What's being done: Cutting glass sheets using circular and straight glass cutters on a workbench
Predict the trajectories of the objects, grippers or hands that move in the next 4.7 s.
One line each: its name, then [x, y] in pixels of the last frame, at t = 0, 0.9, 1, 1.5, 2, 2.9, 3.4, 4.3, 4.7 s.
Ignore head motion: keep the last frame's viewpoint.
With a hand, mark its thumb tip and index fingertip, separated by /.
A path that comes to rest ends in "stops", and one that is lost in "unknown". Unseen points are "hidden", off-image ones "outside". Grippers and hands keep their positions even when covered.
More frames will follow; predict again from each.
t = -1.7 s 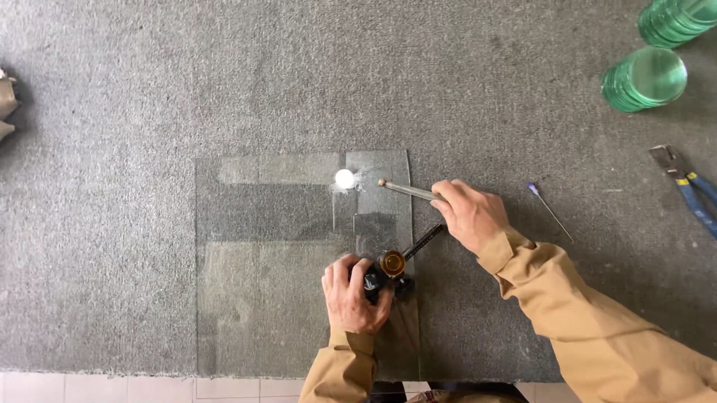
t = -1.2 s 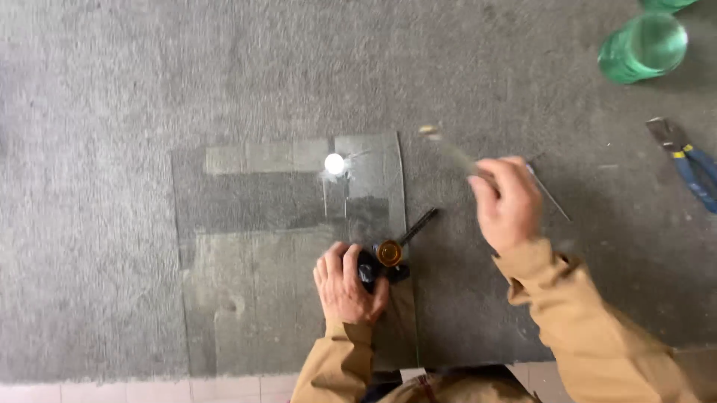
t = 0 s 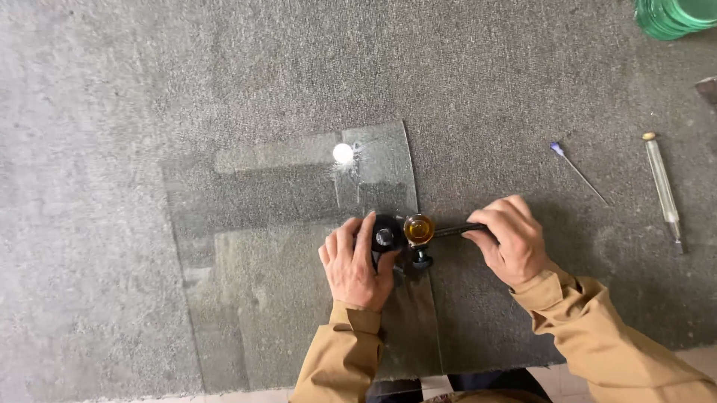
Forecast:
black circular glass cutter with amber knob: [418, 233] [420, 215] [417, 212] [396, 178] [474, 172] [423, 206] [423, 250] [413, 229] [402, 238]
left hand: [397, 250]/[372, 214] [399, 231]/[373, 200] [400, 226]/[371, 200] [391, 208]/[385, 190] [447, 189]/[454, 183] [391, 209]/[381, 191] [374, 235]/[375, 220] [409, 239]/[389, 204] [409, 247]/[391, 206]
right hand: [464, 233]/[469, 222] [472, 205]/[473, 198] [472, 201]/[476, 196] [426, 135]/[426, 107] [511, 153]/[518, 137] [471, 189]/[468, 186] [487, 246]/[494, 239] [410, 236]/[416, 213] [385, 224]/[400, 224]

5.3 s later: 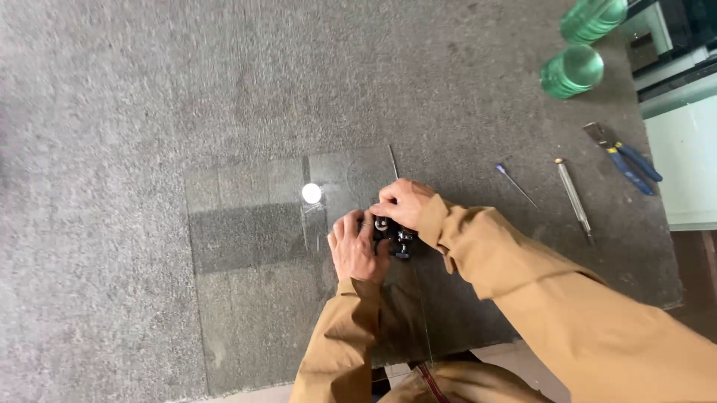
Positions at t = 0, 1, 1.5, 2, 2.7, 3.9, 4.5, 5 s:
black circular glass cutter with amber knob: [397, 233] [420, 213] [412, 210] [409, 217] stops
thin purple-tipped oil swab: [516, 185] [516, 185] [516, 185] [516, 185] [509, 177] [377, 237] [432, 276] [500, 186]
left hand: [386, 246]/[371, 212] [324, 243]/[287, 232] unknown
right hand: [370, 210]/[388, 215] [471, 229]/[471, 223] [462, 220]/[462, 218] [457, 227]/[462, 221] [522, 185]/[522, 189] [387, 235]/[395, 235] [453, 284]/[456, 286] [508, 196]/[512, 196]

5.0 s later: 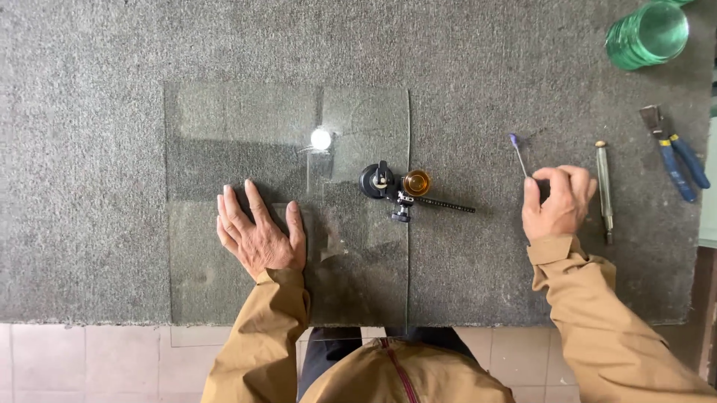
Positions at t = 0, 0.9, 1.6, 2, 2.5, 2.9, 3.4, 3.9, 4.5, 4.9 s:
black circular glass cutter with amber knob: [413, 187] [385, 214] [347, 244] [344, 246] [343, 250] [364, 160] [415, 167] [414, 186] [411, 191] [392, 206]
left hand: [291, 204]/[247, 183] [287, 215]/[239, 183] [232, 231]/[168, 215] [233, 231]/[164, 216] [235, 229]/[165, 216] [230, 230]/[163, 218] [240, 226]/[174, 209] [342, 216]/[310, 180] [388, 207]/[374, 163] [382, 207]/[372, 165]
right hand: [529, 181]/[534, 181] [378, 244]/[384, 250] [359, 237]/[316, 212] [368, 236]/[307, 212] [358, 244]/[307, 212] [339, 152]/[345, 91] [430, 162]/[464, 129] [423, 189]/[465, 170] [422, 171]/[439, 148] [365, 184]/[378, 174]

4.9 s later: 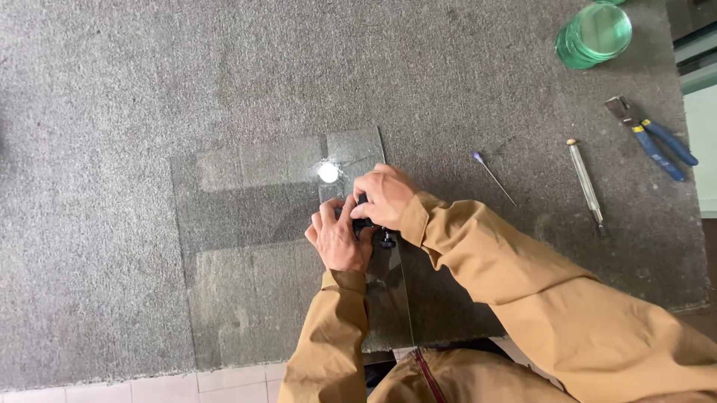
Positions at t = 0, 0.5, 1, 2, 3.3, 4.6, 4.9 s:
clear-handled straight glass cutter: [587, 185] [587, 185] [536, 181] [525, 194] [558, 209] stops
black circular glass cutter with amber knob: [381, 232] [397, 221] [409, 304] [375, 320] [400, 270] [392, 257] [372, 249]
left hand: [372, 234]/[356, 197] [373, 240]/[369, 204] [411, 331]/[404, 318] [376, 353]/[370, 334] [381, 285]/[367, 248] [366, 269]/[364, 248] [368, 267]/[360, 248]
right hand: [352, 216]/[363, 205] [480, 194]/[490, 191] [539, 200]/[547, 198] [532, 219]/[536, 213] [444, 269]/[447, 265] [435, 218]/[436, 214] [374, 189]/[374, 179]

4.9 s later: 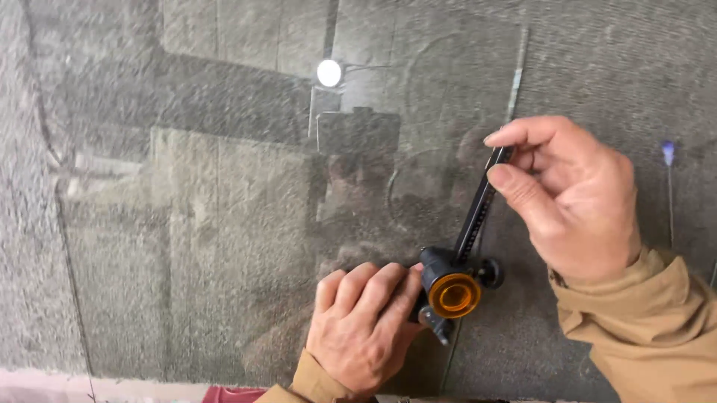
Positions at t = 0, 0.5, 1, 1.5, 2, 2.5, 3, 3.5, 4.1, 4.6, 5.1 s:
black circular glass cutter with amber knob: [453, 289] [449, 285] [466, 324] [455, 335] [459, 326] [460, 325] [469, 325] [445, 312] [482, 331] stops
thin purple-tipped oil swab: [670, 197] [670, 197] [670, 197] [670, 197] [670, 197] [670, 197] [670, 197] [670, 197] [670, 197] [686, 287] [459, 371]
left hand: [430, 313]/[419, 268] [427, 316]/[415, 270] [417, 320]/[415, 268] [417, 325]/[413, 267] [422, 331]/[402, 281] [425, 338]/[421, 275] [428, 338]/[420, 273] [415, 331]/[423, 277] [382, 395]/[326, 345] [275, 343]/[160, 309] [270, 346]/[166, 304]
right hand: [490, 167]/[496, 145] [466, 158]/[469, 138] [559, 306]/[561, 304] [529, 350]/[530, 350] [536, 343]/[535, 341] [543, 339]/[543, 338] [553, 383]/[567, 364] [428, 349]/[451, 344] [556, 234]/[564, 231] [673, 317]/[665, 328] [465, 381]/[464, 382]

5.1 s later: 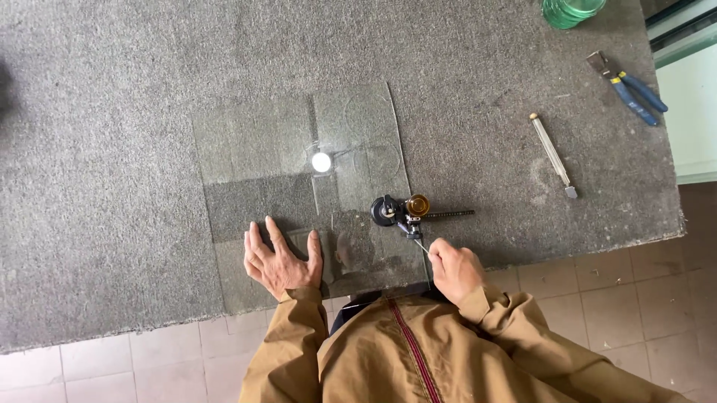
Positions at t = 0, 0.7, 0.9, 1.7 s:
thin purple-tipped oil swab: [427, 251] [390, 250] [402, 200] [429, 173]
right hand: [433, 256]/[433, 258] [398, 260]/[397, 268] [420, 209]/[420, 213] [443, 169]/[442, 173]

